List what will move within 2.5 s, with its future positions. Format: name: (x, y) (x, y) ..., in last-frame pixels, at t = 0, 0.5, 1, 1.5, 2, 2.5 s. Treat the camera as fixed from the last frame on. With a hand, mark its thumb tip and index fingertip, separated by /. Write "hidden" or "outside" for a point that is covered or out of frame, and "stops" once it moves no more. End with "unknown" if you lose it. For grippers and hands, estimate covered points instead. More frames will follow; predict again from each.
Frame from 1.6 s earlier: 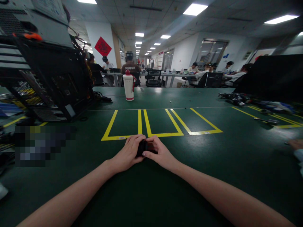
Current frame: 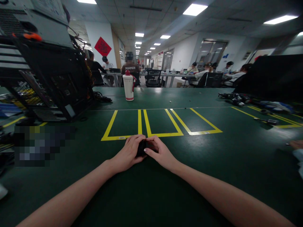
right hand: (146, 150)/(145, 142) (146, 150)/(145, 141) (146, 149)/(144, 141) (147, 148)/(146, 142) (147, 150)/(145, 141) (147, 156)/(146, 141)

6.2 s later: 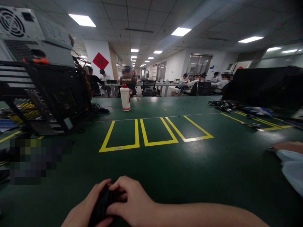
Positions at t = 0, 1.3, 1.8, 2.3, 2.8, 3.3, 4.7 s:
small black cylindrical device: (103, 207) (141, 153) stops
right hand: (104, 218)/(107, 193) (144, 154)/(143, 149) (145, 153)/(143, 150) (144, 157)/(143, 150) (144, 155)/(142, 149) (144, 153)/(142, 148) (144, 155)/(142, 149)

